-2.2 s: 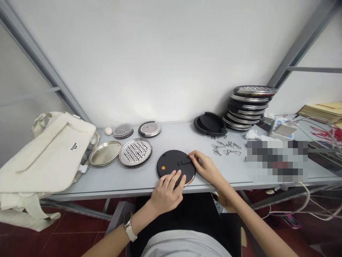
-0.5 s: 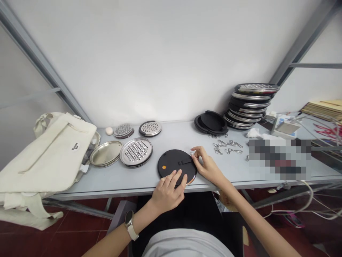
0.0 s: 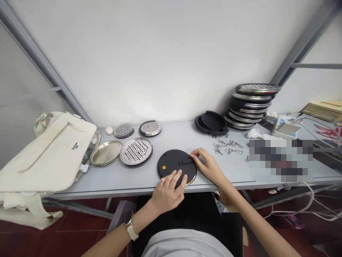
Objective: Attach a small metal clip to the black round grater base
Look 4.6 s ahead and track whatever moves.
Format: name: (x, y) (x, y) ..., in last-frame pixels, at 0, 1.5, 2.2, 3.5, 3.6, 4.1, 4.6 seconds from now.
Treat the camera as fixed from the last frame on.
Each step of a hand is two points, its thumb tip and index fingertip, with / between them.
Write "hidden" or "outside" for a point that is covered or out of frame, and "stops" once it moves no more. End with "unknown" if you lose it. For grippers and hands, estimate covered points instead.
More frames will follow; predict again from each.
right hand: (193, 155)/(192, 159) (194, 162)/(192, 160) (192, 163)/(194, 160) (194, 156)/(193, 151) (193, 156)/(193, 152) (194, 155)/(195, 152) (195, 155)/(195, 156)

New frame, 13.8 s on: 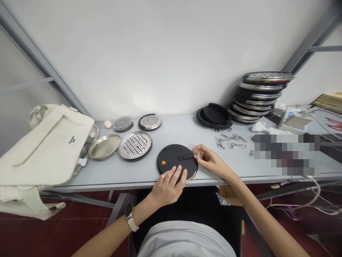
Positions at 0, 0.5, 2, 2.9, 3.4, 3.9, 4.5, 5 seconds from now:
left hand: (183, 183)/(186, 171) (183, 183)/(186, 171) (182, 183)/(186, 172) (183, 183)/(186, 172) (183, 183)/(186, 172) (183, 183)/(186, 172) (184, 185)/(188, 171) (200, 168)/(199, 148)
right hand: (195, 156)/(192, 152) (195, 156)/(192, 152) (197, 149)/(195, 148) (194, 154)/(189, 152) stops

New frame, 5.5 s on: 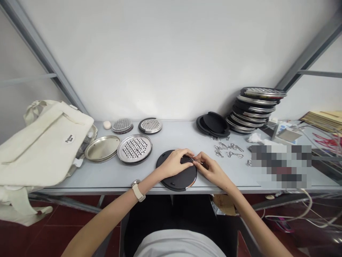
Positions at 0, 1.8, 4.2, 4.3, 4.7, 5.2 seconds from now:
left hand: (194, 164)/(196, 157) (193, 164)/(197, 163) (193, 164)/(197, 164) (193, 164)/(197, 165) (193, 164)/(197, 165) (192, 164)/(197, 162)

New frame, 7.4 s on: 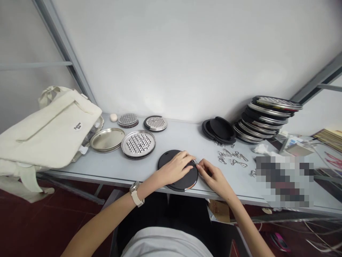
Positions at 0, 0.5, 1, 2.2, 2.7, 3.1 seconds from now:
right hand: (198, 166)/(201, 172) (198, 168)/(202, 174) (199, 167)/(201, 175) (199, 167)/(202, 175) (201, 167)/(199, 168) (201, 167)/(197, 164)

